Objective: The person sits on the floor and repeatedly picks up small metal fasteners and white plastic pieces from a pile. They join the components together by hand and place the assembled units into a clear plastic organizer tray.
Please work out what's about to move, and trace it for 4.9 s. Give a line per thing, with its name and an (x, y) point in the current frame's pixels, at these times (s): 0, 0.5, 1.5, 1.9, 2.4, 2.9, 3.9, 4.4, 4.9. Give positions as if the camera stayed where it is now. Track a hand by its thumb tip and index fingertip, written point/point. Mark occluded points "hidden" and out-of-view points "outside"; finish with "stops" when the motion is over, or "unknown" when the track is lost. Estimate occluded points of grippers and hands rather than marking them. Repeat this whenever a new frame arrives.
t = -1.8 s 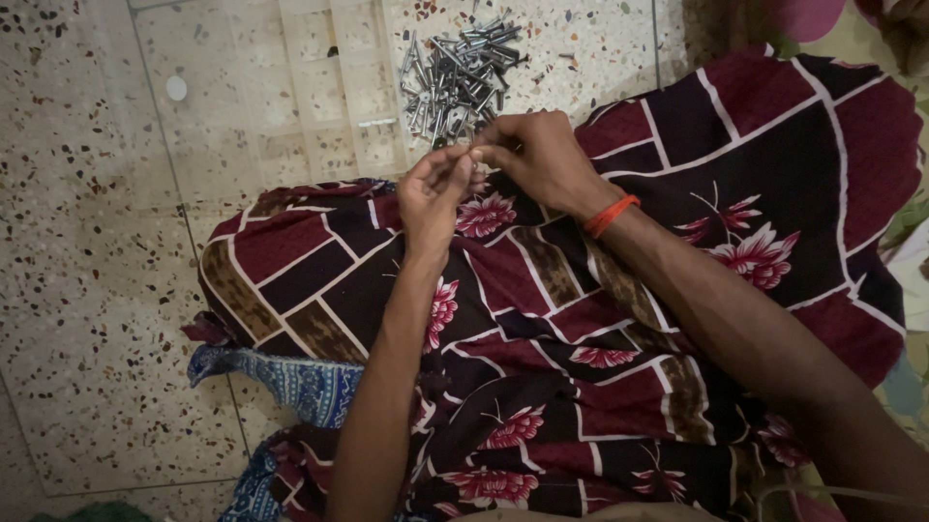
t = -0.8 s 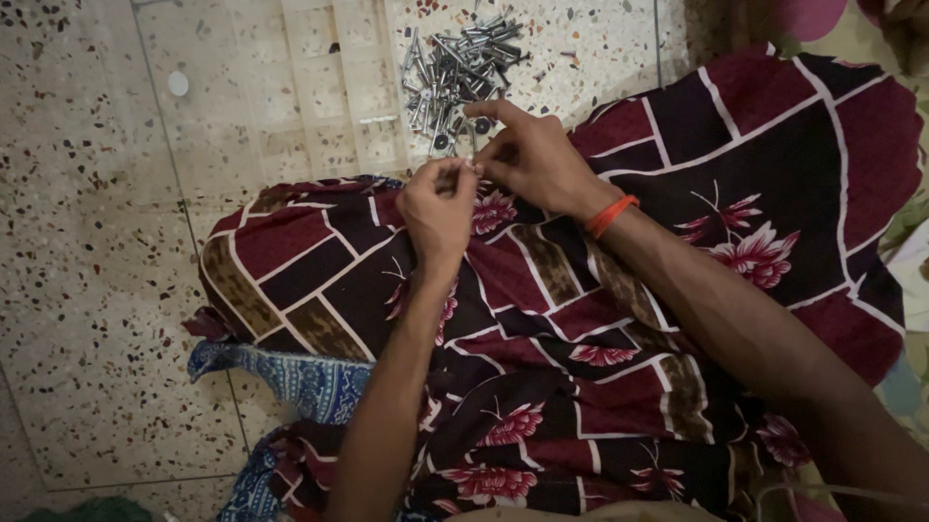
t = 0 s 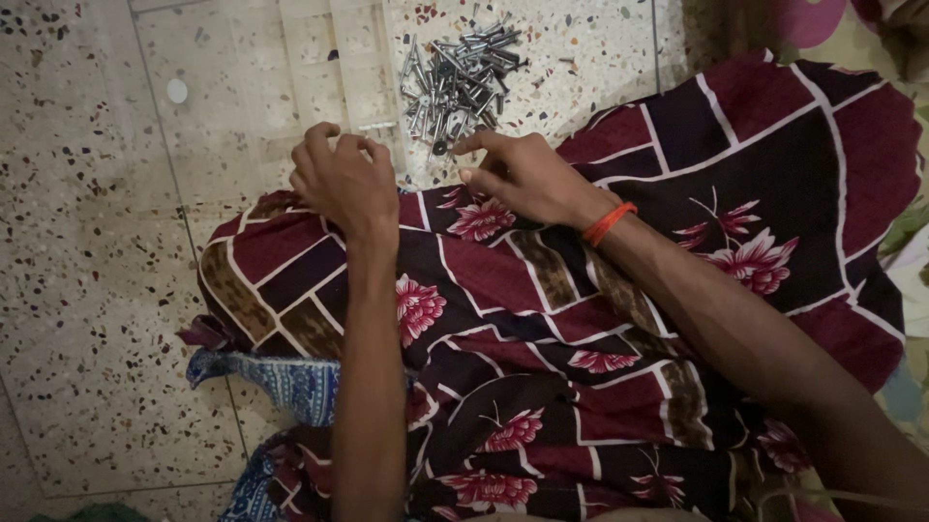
left hand: (368, 144)/(362, 148) (364, 144)/(356, 147) (369, 154)/(354, 148) (369, 149)/(358, 154) (361, 146)/(358, 154) (365, 144)/(357, 154) (360, 145)/(357, 154) (367, 153)/(349, 133) (484, 161)/(474, 124)
right hand: (467, 176)/(457, 149) (466, 188)/(461, 169) (471, 206)/(461, 191) (473, 206)/(463, 190) (476, 211)/(466, 192) (474, 212)/(468, 191) (476, 212)/(467, 191) (477, 213)/(469, 194) (491, 162)/(497, 125)

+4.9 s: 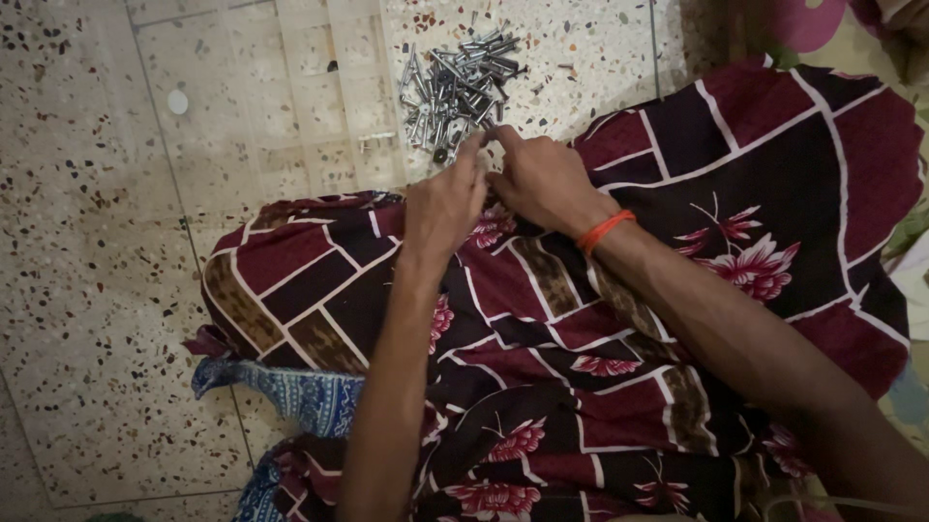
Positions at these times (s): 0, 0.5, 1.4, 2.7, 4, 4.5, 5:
black round washer: (482, 140) (482, 138) (486, 137) hidden (499, 125) (497, 109) (497, 107)
left hand: (484, 171)/(474, 134) (477, 176)/(449, 118) (481, 184)/(458, 118) (475, 181)/(448, 120) (479, 178)/(437, 114) (478, 180)/(431, 115) (476, 175)/(423, 118)
right hand: (492, 171)/(497, 135) (492, 192)/(490, 132) (543, 111)/(585, 50) (480, 154)/(464, 106) (491, 145)/(503, 95) (498, 139)/(494, 77) (507, 131)/(539, 103)

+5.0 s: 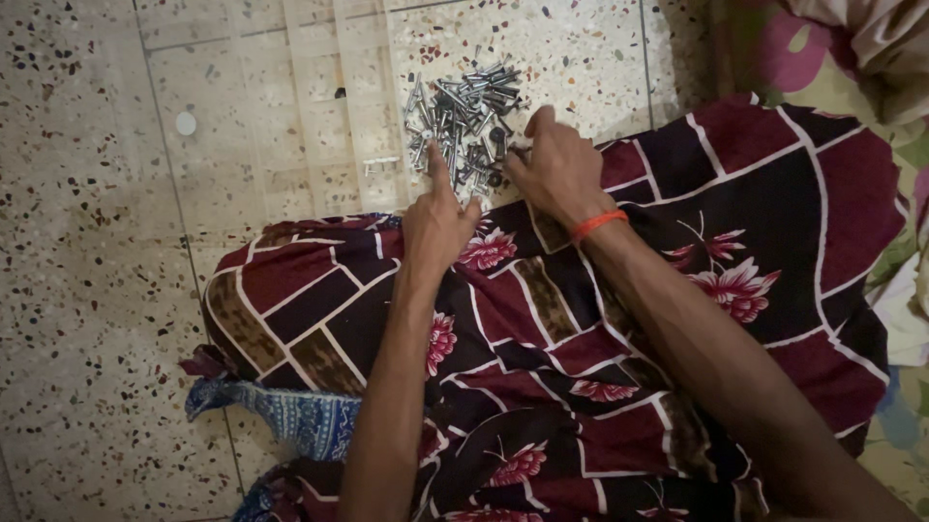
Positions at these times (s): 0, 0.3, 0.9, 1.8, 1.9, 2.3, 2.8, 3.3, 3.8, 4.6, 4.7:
black round washer: (496, 135) (496, 135) (496, 135) (496, 135) (496, 135) (496, 135) (489, 172) (488, 165) (488, 157) hidden hidden
left hand: (475, 198)/(426, 143) (476, 199)/(434, 142) (477, 203)/(422, 139) (475, 200)/(427, 147) (474, 198)/(425, 144) (462, 199)/(445, 185) (469, 200)/(461, 205) (471, 189)/(449, 161) (471, 199)/(462, 142) (470, 202)/(468, 146) (472, 204)/(468, 149)
right hand: (505, 157)/(536, 132) (491, 178)/(515, 177) (489, 193)/(491, 177) (491, 193)/(499, 179) (493, 199)/(502, 189) (511, 184)/(511, 178) (505, 186)/(492, 178) (495, 186)/(483, 158) (484, 214)/(465, 187) (502, 172)/(510, 168) (508, 168)/(517, 167)

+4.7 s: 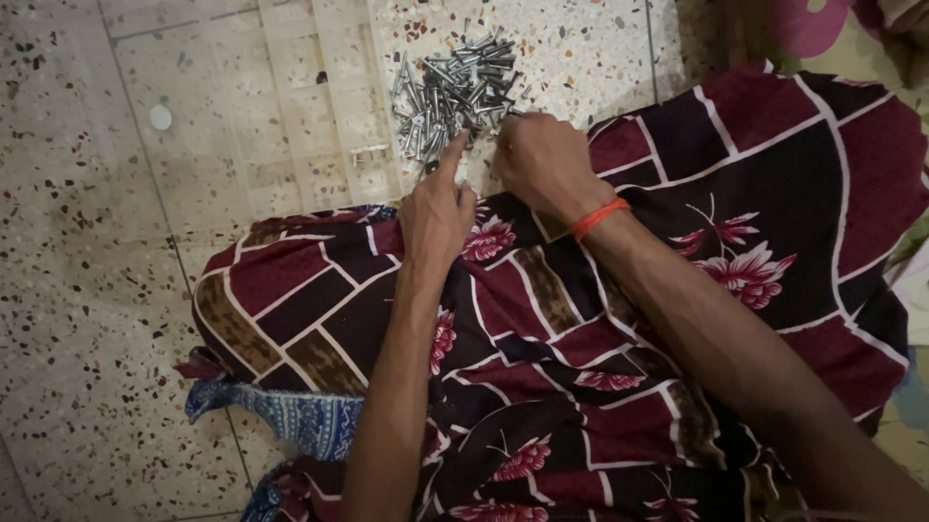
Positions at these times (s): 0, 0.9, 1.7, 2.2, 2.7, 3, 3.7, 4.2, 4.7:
left hand: (466, 188)/(459, 130) (465, 189)/(456, 163) (465, 188)/(456, 170) (464, 194)/(458, 195) (471, 192)/(462, 164) (474, 190)/(459, 153) stops
right hand: (503, 149)/(512, 147) (488, 166)/(497, 148) (478, 176)/(470, 159) (473, 184)/(458, 166) (477, 177)/(470, 132) (486, 170)/(479, 114) (483, 169)/(482, 130) (485, 170)/(488, 139) (485, 167)/(483, 139)

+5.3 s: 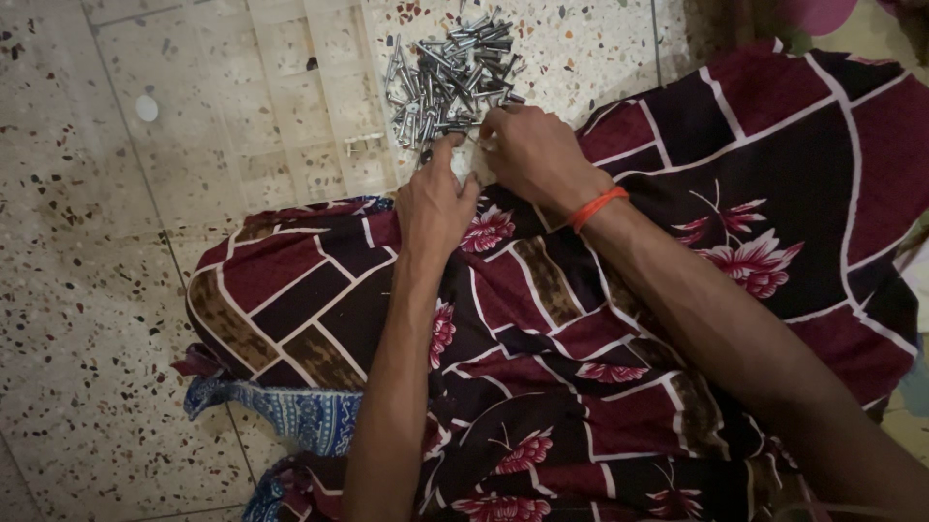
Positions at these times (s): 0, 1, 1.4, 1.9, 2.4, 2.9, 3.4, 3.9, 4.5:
small screw with white plastic piece: hidden hidden hidden hidden hidden (466, 165) (463, 185) (461, 172) (460, 168)
left hand: (472, 177)/(453, 137) (470, 180)/(470, 158) (470, 180)/(465, 141) (468, 179)/(463, 140) (474, 180)/(466, 153) (462, 171)/(468, 145) (467, 193)/(461, 174) (459, 181)/(452, 160) (450, 174)/(455, 161)
right hand: (492, 156)/(492, 136) (504, 150)/(498, 137) (493, 152)/(494, 144) (484, 153)/(496, 150) (478, 168)/(486, 157) (470, 166)/(480, 160) (484, 188)/(475, 171) (484, 175)/(494, 171) (480, 169)/(481, 166)

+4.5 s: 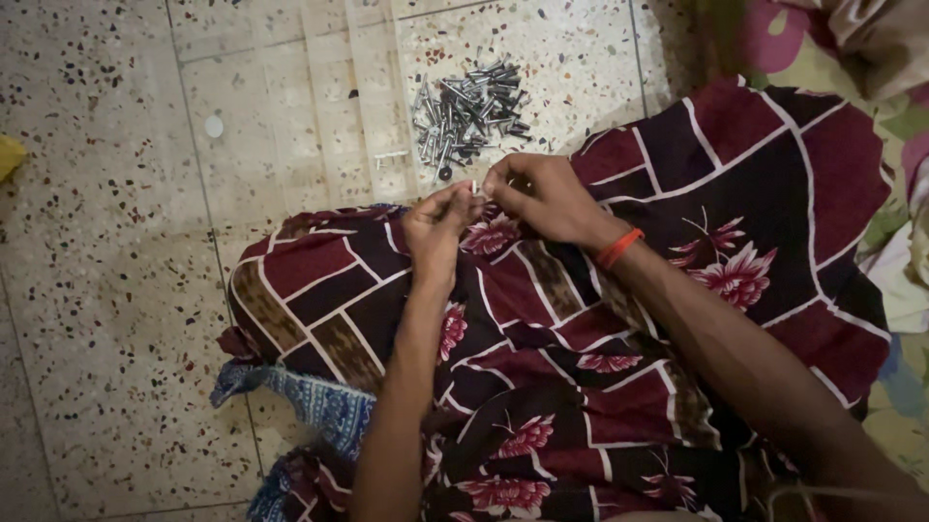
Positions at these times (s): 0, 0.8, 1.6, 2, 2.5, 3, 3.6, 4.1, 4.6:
right hand: (493, 188)/(494, 186) (490, 191)/(494, 181) (490, 192)/(491, 188) (481, 197)/(476, 177) (483, 202)/(477, 181) (481, 209)/(479, 196) (486, 196)/(479, 179) stops

